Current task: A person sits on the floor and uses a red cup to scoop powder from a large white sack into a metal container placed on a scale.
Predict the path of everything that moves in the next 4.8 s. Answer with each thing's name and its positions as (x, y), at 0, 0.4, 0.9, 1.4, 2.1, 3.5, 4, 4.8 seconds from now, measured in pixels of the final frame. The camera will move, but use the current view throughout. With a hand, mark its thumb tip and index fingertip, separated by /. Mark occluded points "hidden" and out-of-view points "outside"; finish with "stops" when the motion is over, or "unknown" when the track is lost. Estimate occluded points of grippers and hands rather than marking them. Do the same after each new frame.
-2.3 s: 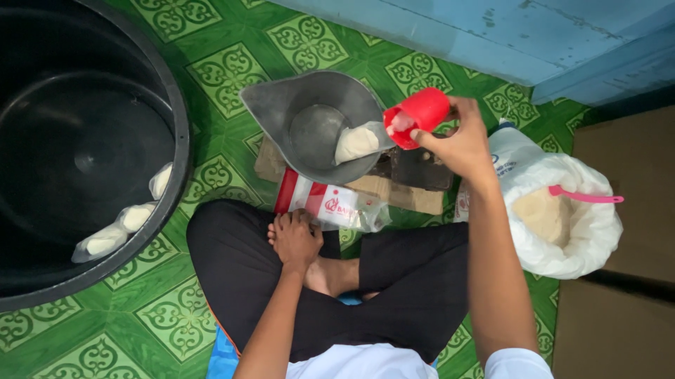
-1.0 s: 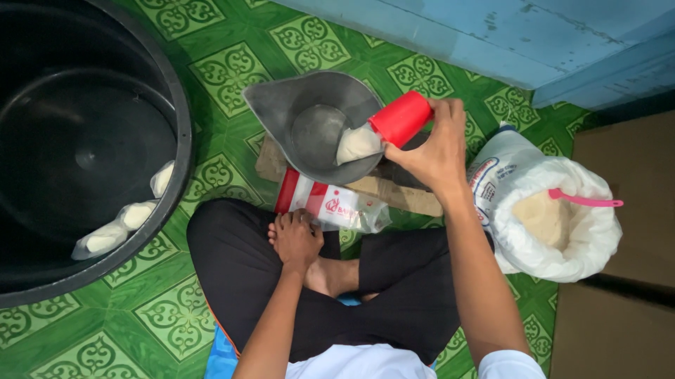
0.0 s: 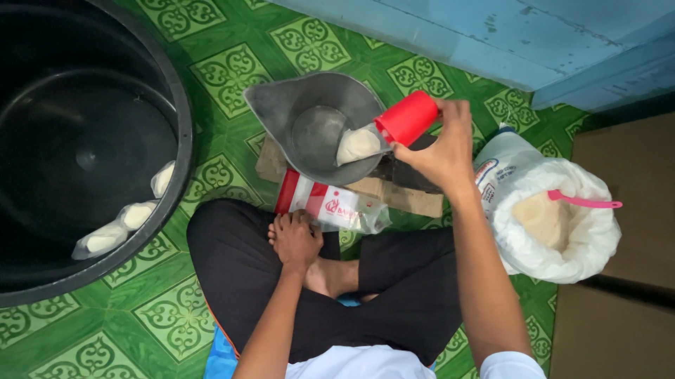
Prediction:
red plastic cup: (407, 118) (406, 118) (409, 120) (405, 119) (405, 118) (406, 121) (406, 120) (423, 123)
right hand: (395, 148)/(430, 107) (391, 149)/(429, 106) (396, 149)/(432, 110) (392, 151)/(427, 108) (391, 151)/(428, 108) (392, 150)/(430, 110) (392, 149)/(430, 109) (414, 142)/(450, 116)

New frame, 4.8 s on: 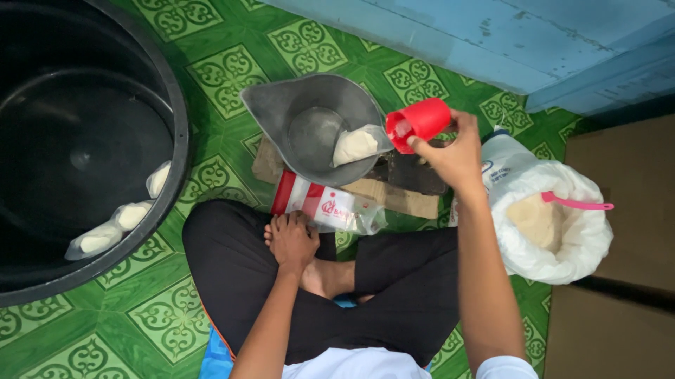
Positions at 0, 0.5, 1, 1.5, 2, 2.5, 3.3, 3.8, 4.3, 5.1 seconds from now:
red plastic cup: (419, 124) (405, 121) (405, 122) (403, 123) (401, 124) (404, 122) (415, 127) (400, 123) (439, 144) (563, 224)
right hand: (411, 143)/(445, 117) (393, 151)/(431, 113) (392, 152)/(429, 112) (389, 154)/(428, 113) (386, 152)/(424, 111) (388, 151)/(426, 114) (410, 146)/(439, 119) (390, 151)/(424, 107) (447, 148)/(456, 134) (555, 224)/(573, 235)

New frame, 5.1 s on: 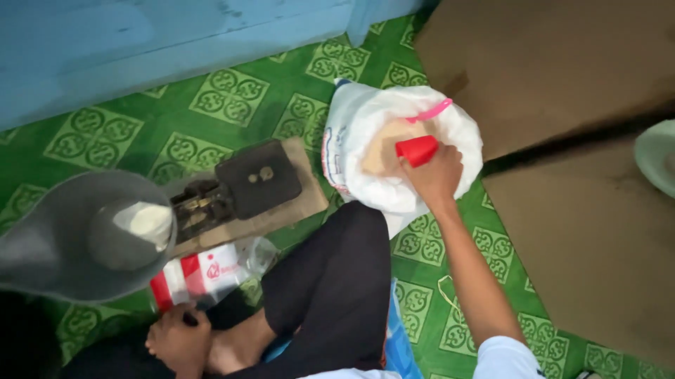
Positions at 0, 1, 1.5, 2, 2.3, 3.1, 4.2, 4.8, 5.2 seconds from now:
red plastic cup: (417, 149) (393, 149) (414, 146) (395, 146) (404, 150) (389, 157) stops
large white sack of powder: (403, 147) (403, 147) (403, 147) (403, 147) (403, 147) (403, 151) (399, 161) stops
left hand: (192, 315)/(191, 304) (192, 316)/(190, 306) (191, 318)/(191, 306) (191, 317)/(189, 308) (192, 316)/(191, 310) (360, 171)/(339, 180) (336, 187)/(345, 183) (338, 170)/(353, 171) (337, 165)/(357, 167)
right hand: (403, 159)/(428, 157) (382, 153)/(408, 147) (405, 155)/(434, 134) (388, 159)/(414, 140) (385, 162)/(421, 145) (417, 184)/(426, 205) (425, 204)/(463, 199) (360, 129)/(347, 127) (339, 126)/(340, 130)

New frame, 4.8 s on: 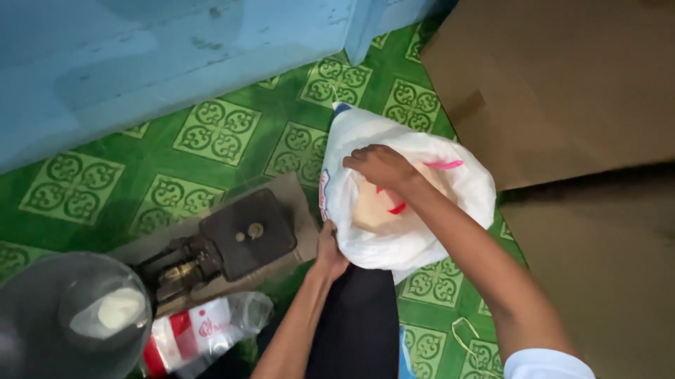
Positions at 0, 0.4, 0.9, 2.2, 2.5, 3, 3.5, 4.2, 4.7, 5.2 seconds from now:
left hand: (339, 214)/(355, 212) (337, 207)/(359, 207) (344, 173)/(334, 153) (396, 129)/(384, 136) (400, 129)/(387, 145) (388, 133)/(366, 131) (370, 206)/(330, 189) (354, 231)/(344, 227) (352, 235)/(349, 225) (354, 239)/(345, 233)
right hand: (362, 166)/(347, 164) (338, 161)/(341, 163) (336, 161)/(340, 160) (469, 166)/(464, 168) (461, 172)/(460, 179) (465, 196)/(487, 193) (472, 221)/(468, 222) (472, 228)/(471, 233) (431, 241)/(419, 240) (437, 246)/(419, 237)

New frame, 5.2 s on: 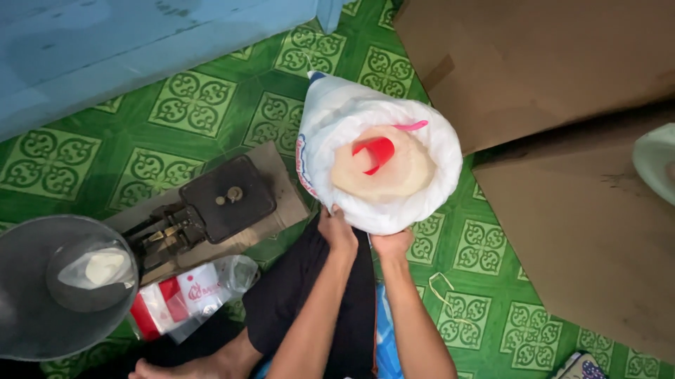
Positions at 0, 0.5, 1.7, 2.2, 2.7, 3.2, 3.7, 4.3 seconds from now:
left hand: (335, 202)/(326, 197) (331, 197)/(321, 181) (317, 192)/(303, 183) (328, 155)/(304, 163) (321, 151)/(314, 159) (322, 148)/(310, 155) (313, 171)/(299, 166) (271, 328)/(272, 320)
right hand: (411, 203)/(396, 197) (382, 199)/(395, 216) (386, 204)/(404, 209) (412, 189)/(421, 214) (401, 186)/(411, 196) (398, 202)/(404, 224) (370, 151)/(390, 140) (360, 162)/(393, 138)

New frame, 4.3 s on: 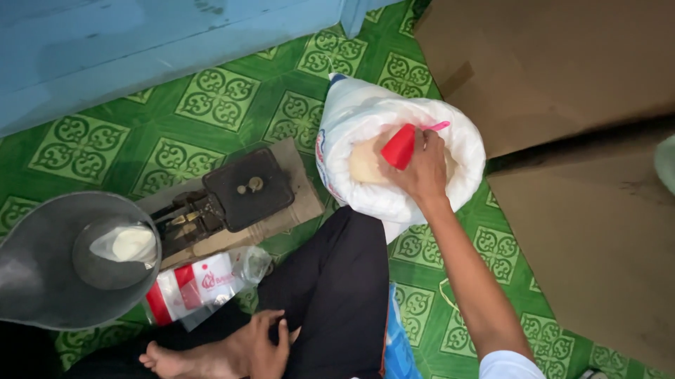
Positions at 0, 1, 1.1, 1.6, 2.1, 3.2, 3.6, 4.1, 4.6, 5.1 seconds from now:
red plastic cup: (399, 146) (392, 150) (400, 150) (415, 149) (402, 149) (129, 213) (114, 219) (102, 225) (100, 228) (95, 230)
left hand: (282, 321)/(283, 314) (291, 321)/(286, 309) (291, 321)/(285, 308) (290, 321)/(282, 308) (294, 322)/(285, 307) (286, 326)/(274, 304) stops
right hand: (379, 160)/(413, 139) (384, 155)/(392, 159) (397, 154)/(408, 160) (431, 146)/(426, 158) (418, 139)/(411, 151) (92, 247)/(147, 183) (97, 255)/(118, 192) (107, 264)/(102, 207) (103, 267)/(101, 210) (101, 269)/(95, 215)

